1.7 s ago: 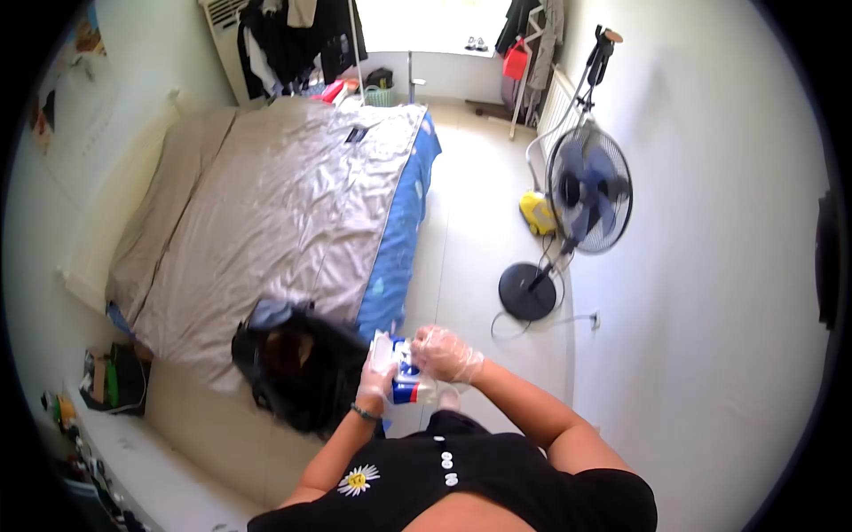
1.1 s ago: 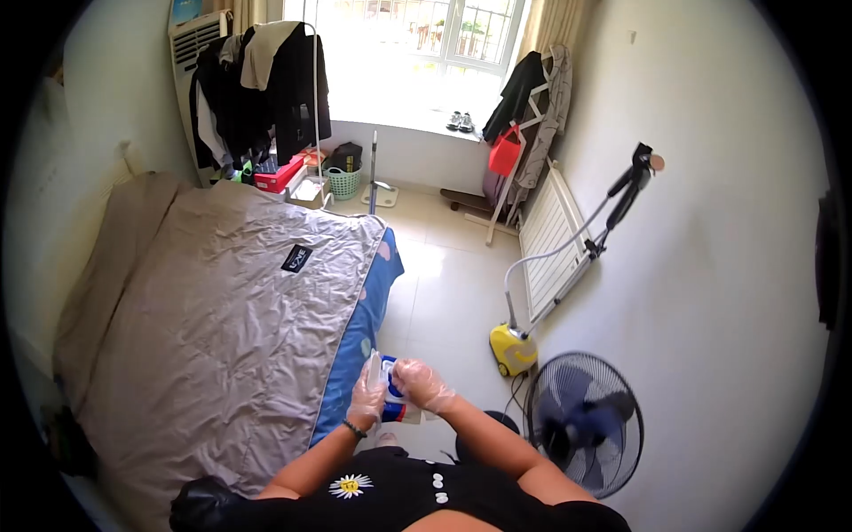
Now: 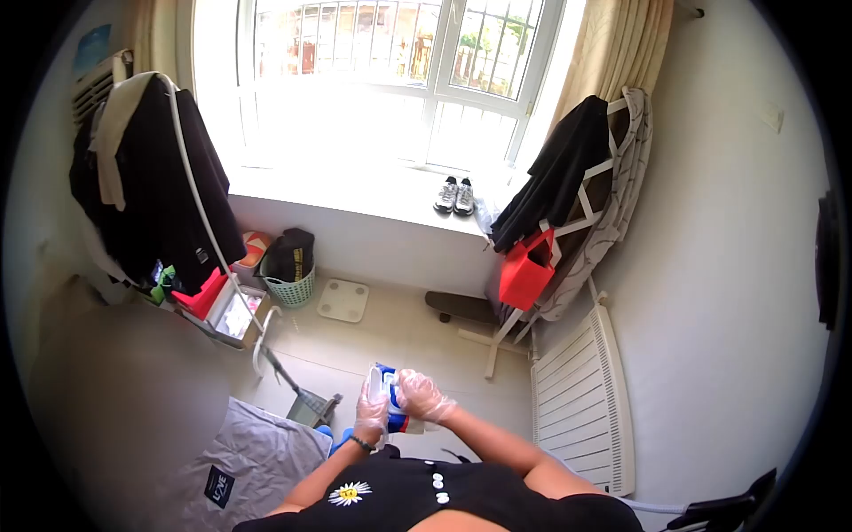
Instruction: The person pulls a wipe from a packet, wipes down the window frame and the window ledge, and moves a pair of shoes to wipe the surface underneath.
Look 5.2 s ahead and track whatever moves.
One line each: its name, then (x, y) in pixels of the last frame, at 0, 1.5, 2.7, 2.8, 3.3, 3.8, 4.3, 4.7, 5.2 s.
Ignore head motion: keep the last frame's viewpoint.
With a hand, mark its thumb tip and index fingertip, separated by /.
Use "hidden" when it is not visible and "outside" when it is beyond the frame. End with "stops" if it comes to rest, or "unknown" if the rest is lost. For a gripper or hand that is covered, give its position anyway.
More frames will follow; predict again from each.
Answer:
blue and white wet wipe packet: (390, 398) (402, 155) (394, 143) (394, 143) (381, 168) (384, 180) (366, 203) (352, 211) (350, 216)
crumpled white wet wipe: hidden hidden (416, 115) (416, 120) (412, 135) (448, 142) (522, 104) (516, 100) (463, 84)
folded white wet wipe: hidden hidden (404, 168) (405, 174) (408, 198) stops
left hand: (387, 395)/(374, 373) (400, 156)/(396, 148) (395, 142)/(387, 139) (394, 141)/(386, 139) (377, 165)/(371, 163) (382, 179)/(375, 179) (362, 198)/(354, 197) (348, 204)/(339, 203) (347, 211)/(339, 208)
right hand: (400, 385)/(401, 378) (406, 153)/(403, 156) (420, 115)/(419, 117) (419, 116)/(418, 118) (418, 129)/(413, 129) (446, 142)/(447, 141) (523, 103)/(524, 102) (516, 100)/(516, 98) (461, 86)/(460, 86)

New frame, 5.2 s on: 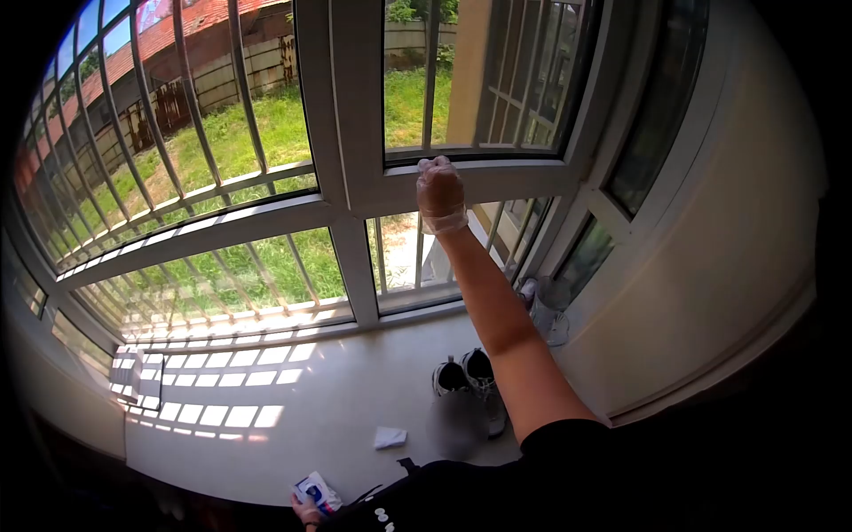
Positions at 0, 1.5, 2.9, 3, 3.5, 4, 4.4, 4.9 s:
blue and white wet wipe packet: (317, 495) (315, 492) (308, 450) (312, 449) (316, 441) (318, 450) (318, 442) (320, 444)
crumpled white wet wipe: (433, 164) (603, 189) (597, 191) (590, 189) (588, 197) (612, 211) (589, 195) (621, 224)
left hand: (308, 491)/(292, 485) (316, 468)/(302, 462) (316, 441)/(305, 438) (316, 440)/(306, 438) (318, 438)/(307, 437) (313, 448)/(303, 449) (314, 442)/(303, 441) (316, 450)/(301, 438)
right hand: (426, 172)/(424, 172) (601, 189)/(599, 187) (595, 194)/(597, 193) (590, 199)/(590, 197) (588, 202)/(590, 201) (613, 218)/(615, 219) (590, 205)/(591, 205) (615, 232)/(619, 232)

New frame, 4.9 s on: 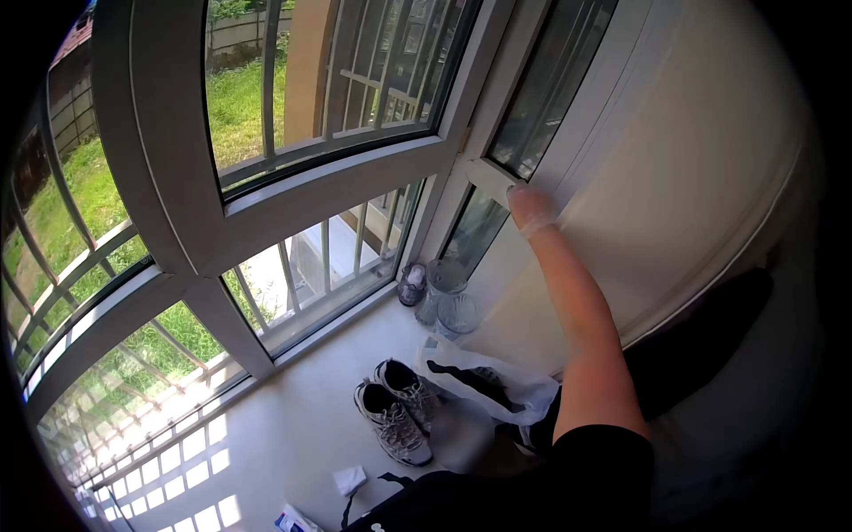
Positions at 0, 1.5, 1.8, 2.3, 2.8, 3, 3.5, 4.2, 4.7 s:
blue and white wet wipe packet: (296, 520) outside outside outside outside outside outside outside outside
crumpled white wet wipe: (514, 192) (218, 236) (146, 267) (161, 210) (127, 266) (95, 292) (41, 336) hidden hidden
left hand: (297, 528)/(276, 524) outside outside outside outside outside outside unknown
right hand: (510, 202)/(513, 200) (213, 234)/(216, 232) (151, 267)/(148, 267) (156, 221)/(164, 220) (121, 280)/(124, 283) (91, 292)/(96, 295) (38, 335)/(42, 334) unknown

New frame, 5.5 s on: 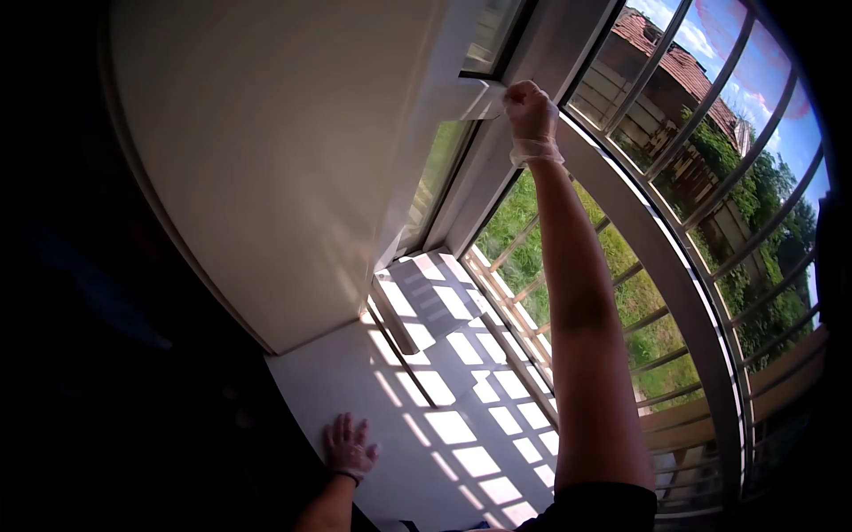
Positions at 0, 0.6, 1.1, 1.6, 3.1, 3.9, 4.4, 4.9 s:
crumpled white wet wipe: (511, 93) (474, 76) (452, 122) (461, 107) (488, 43) (419, 145) (538, 130) (637, 228)
right hand: (512, 89)/(513, 87) (473, 77)/(462, 71) (466, 115)/(466, 110) (452, 112)/(451, 105) (474, 49)/(463, 42) (398, 182)/(394, 180) (536, 124)/(536, 123) (643, 241)/(643, 244)

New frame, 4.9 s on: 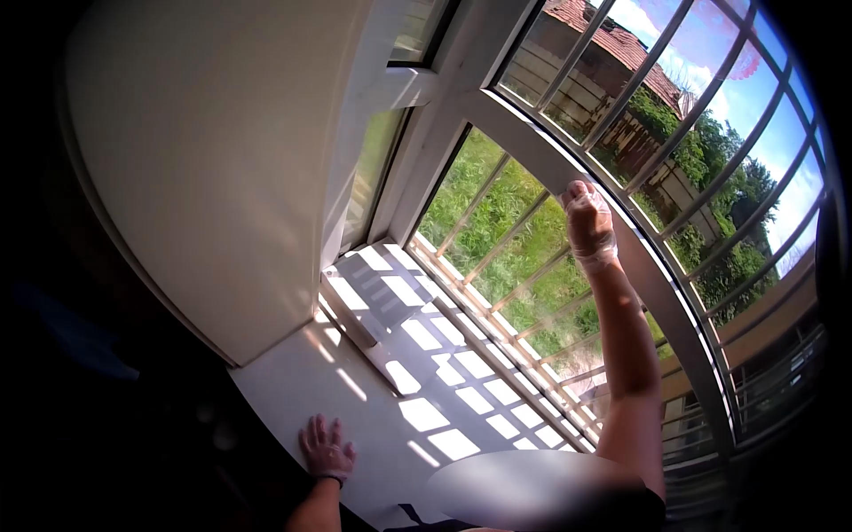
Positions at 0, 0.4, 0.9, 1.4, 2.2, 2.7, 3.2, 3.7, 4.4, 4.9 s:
crumpled white wet wipe: (572, 194) (524, 128) (528, 161) (670, 302) (701, 371) (705, 379) (727, 458) (717, 445) (634, 426) (639, 512)
left hand: (351, 443)/(335, 419) (350, 441)/(334, 418) (352, 444)/(338, 419) (354, 445)/(339, 421) (354, 446)/(343, 423) (344, 446)/(340, 422) (405, 516)/(388, 510) (430, 519)/(413, 518) (431, 516)/(413, 515) (469, 505)/(455, 506)
right hand: (580, 206)/(580, 209) (514, 120)/(513, 120) (548, 182)/(545, 187) (659, 294)/(659, 286) (699, 369)/(700, 366) (705, 381)/(704, 380) (728, 456)/(729, 457) (716, 442)/(718, 442) (635, 428)/(636, 426) (641, 510)/(643, 510)

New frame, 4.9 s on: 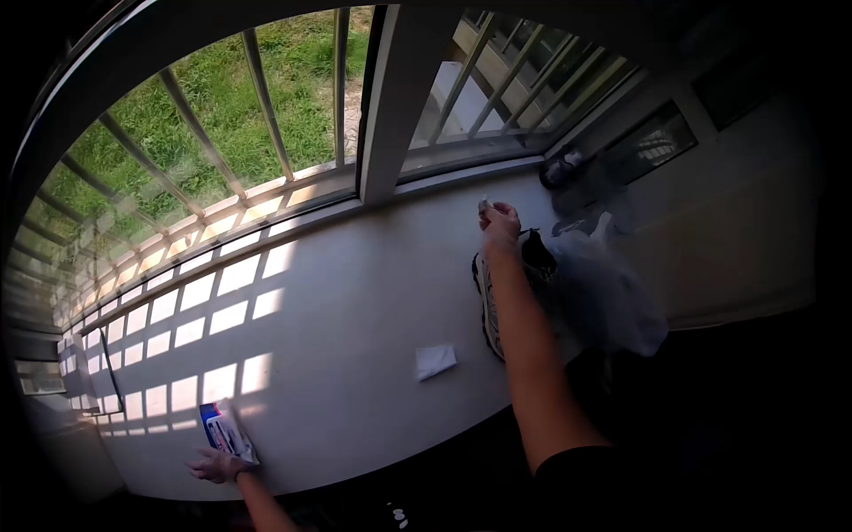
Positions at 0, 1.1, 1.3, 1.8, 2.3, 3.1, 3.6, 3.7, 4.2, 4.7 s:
crumpled white wet wipe: (486, 209) (543, 155) (530, 156) (480, 165) (508, 163) (396, 190) (494, 167) (506, 165) (508, 159) (401, 187)
left hand: (198, 446)/(186, 459) (351, 305)/(341, 273) stops
right hand: (482, 205)/(489, 200) (538, 153)/(538, 156) (530, 156)/(530, 157) (477, 166)/(477, 166) (508, 163)/(508, 162) (395, 190)/(393, 191) (496, 166)/(495, 166) (508, 166)/(506, 164) (504, 160)/(503, 160) (394, 192)/(394, 189)

